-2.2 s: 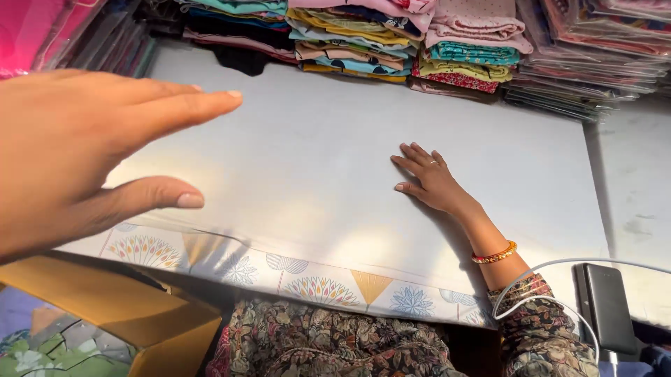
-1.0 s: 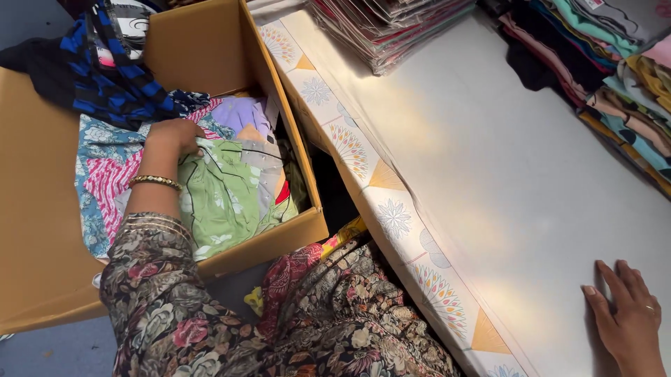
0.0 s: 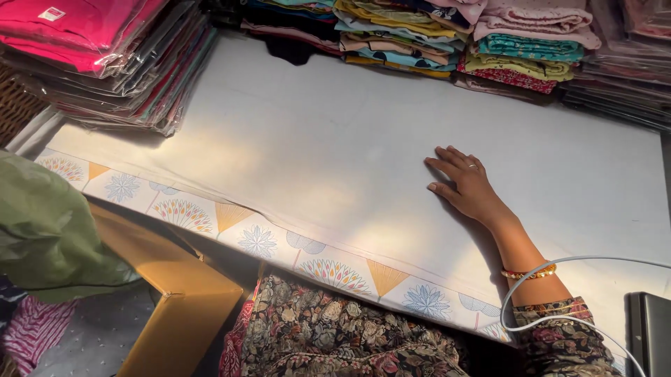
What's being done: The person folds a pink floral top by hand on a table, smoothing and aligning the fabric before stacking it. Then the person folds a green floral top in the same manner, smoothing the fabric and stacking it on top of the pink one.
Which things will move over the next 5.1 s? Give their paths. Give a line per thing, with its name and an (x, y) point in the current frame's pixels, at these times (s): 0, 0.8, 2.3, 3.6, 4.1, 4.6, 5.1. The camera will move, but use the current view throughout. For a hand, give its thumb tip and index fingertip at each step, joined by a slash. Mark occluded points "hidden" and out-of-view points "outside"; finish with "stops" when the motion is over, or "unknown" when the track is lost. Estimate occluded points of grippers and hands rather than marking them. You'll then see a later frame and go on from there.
green floral top: hidden (368, 181) (388, 157) (377, 133) (373, 131) (382, 135) (410, 107)
right hand: (431, 185)/(429, 160) (450, 167)/(457, 140) (581, 114)/(574, 111) (507, 174)/(522, 151) (487, 181)/(505, 149) (566, 160)/(574, 144) outside

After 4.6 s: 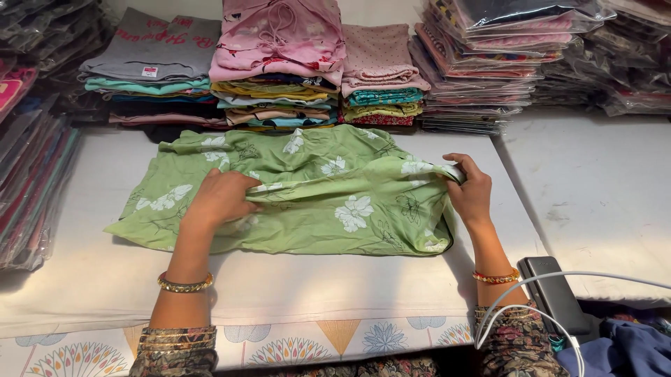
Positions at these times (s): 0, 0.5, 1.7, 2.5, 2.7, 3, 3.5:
green floral top: (294, 194) (312, 163) (306, 204) (304, 173) (307, 169) (311, 169) (313, 170)
left hand: (259, 210)/(259, 188) (151, 111)/(152, 102) (143, 262)/(164, 251) (182, 209)/(168, 168) (184, 216)/(180, 173) (177, 211)/(170, 173) (155, 197)/(160, 184)
right hand: (448, 175)/(449, 161) (499, 99)/(497, 97) (485, 254)/(479, 251) (423, 209)/(429, 177) (431, 198)/(434, 173) (439, 201)/(434, 179) (466, 181)/(469, 169)

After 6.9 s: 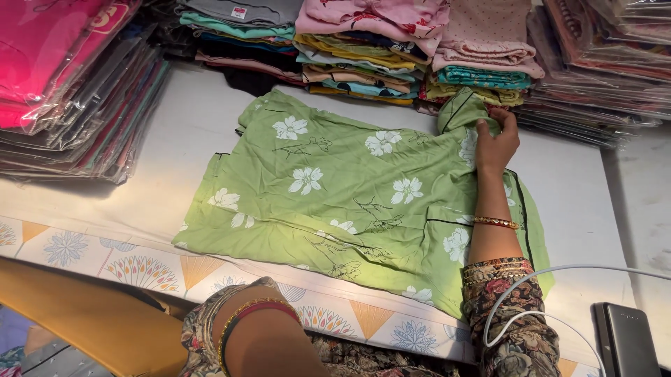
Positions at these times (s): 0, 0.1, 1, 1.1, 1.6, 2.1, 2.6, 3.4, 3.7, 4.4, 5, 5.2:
green floral top: (362, 199) (356, 198) (368, 193) (367, 192) (370, 228) (370, 217) (394, 225) (409, 216) (394, 197) (386, 191) (384, 197) (383, 197)
right hand: (482, 119)/(496, 110) (477, 120)/(488, 111) (522, 92)/(527, 88) (526, 93)/(531, 88) (538, 236)/(528, 225) (488, 182)/(502, 159) (580, 193)/(592, 179) (632, 192)/(641, 179) (538, 153)/(555, 129) (519, 204)/(507, 180) (537, 195)/(532, 169) (512, 218)/(509, 182)

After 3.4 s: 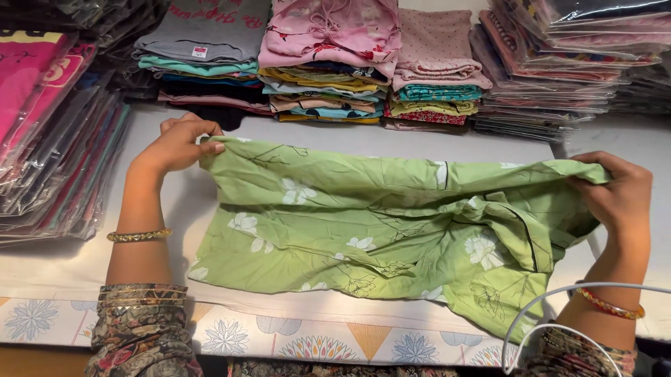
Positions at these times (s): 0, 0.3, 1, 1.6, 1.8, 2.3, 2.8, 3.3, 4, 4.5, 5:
green floral top: (377, 222) (362, 206) (352, 201) (352, 207) (351, 207) (351, 207) (349, 206) (344, 201) (352, 202) (366, 203) (368, 199)
left hand: (221, 152)/(218, 148) (247, 134)/(240, 122) (425, 210)/(443, 151) (443, 219)/(450, 208) (425, 164)/(414, 146) (396, 169)/(408, 146) (435, 190)/(443, 168) (460, 172)/(462, 156) (288, 189)/(289, 170) (246, 220)/(248, 206) (240, 208)/(225, 189)
right hand: (568, 176)/(574, 164) (486, 149)/(497, 126) (475, 198)/(461, 178) (491, 187)/(482, 165) (472, 212)/(465, 179) (480, 180)/(484, 172) (486, 215)/(474, 192) (513, 172)/(521, 166) (486, 189)/(490, 185) (489, 226)/(488, 213) (498, 270)/(503, 245)

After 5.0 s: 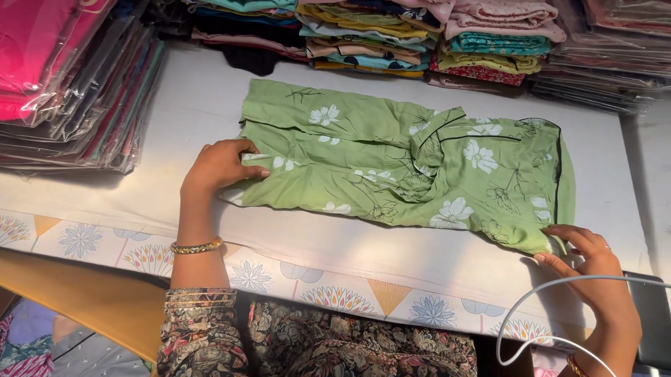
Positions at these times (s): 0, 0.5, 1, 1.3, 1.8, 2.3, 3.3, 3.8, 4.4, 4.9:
green floral top: (404, 168) (392, 165) (389, 169) (385, 166) (385, 169) (382, 174) (379, 169) (390, 171) (377, 167) (377, 169)
left hand: (269, 166)/(254, 145) (242, 161)/(242, 140) (235, 170)/(226, 153) (326, 179)/(332, 143) (404, 187)/(419, 157) (446, 178)/(460, 153) (449, 136)/(441, 104) (485, 155)/(499, 135) (455, 140)/(456, 103) (459, 144)/(469, 118)
right hand: (537, 257)/(548, 230) (554, 257)/(542, 230) (568, 270)/(552, 248) (549, 220)/(536, 195) (505, 156)/(509, 132) (545, 175)/(531, 161) (515, 165)/(507, 156) (503, 168)/(530, 119) (525, 150)/(543, 134) (534, 147)/(547, 128)

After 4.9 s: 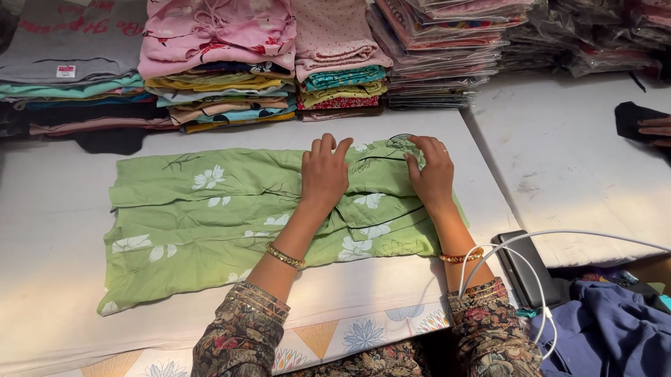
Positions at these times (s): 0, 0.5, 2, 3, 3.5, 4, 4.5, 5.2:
green floral top: (281, 215) (285, 213) (311, 211) (285, 210) (286, 212) (294, 205) (284, 208) (284, 205)
left hand: (346, 170)/(347, 146) (365, 193)/(366, 160) (137, 202)/(143, 192) (261, 196)/(255, 166) (263, 194)/(257, 165) (292, 217)/(296, 205) (244, 245)/(240, 223) (182, 255)/(170, 232)
right hand: (406, 157)/(408, 140) (371, 189)/(371, 158) (400, 188)/(380, 176) (370, 170)/(370, 143) (433, 158)/(429, 144) (419, 196)/(427, 172) (424, 206)/(428, 174) (418, 189)/(422, 162)

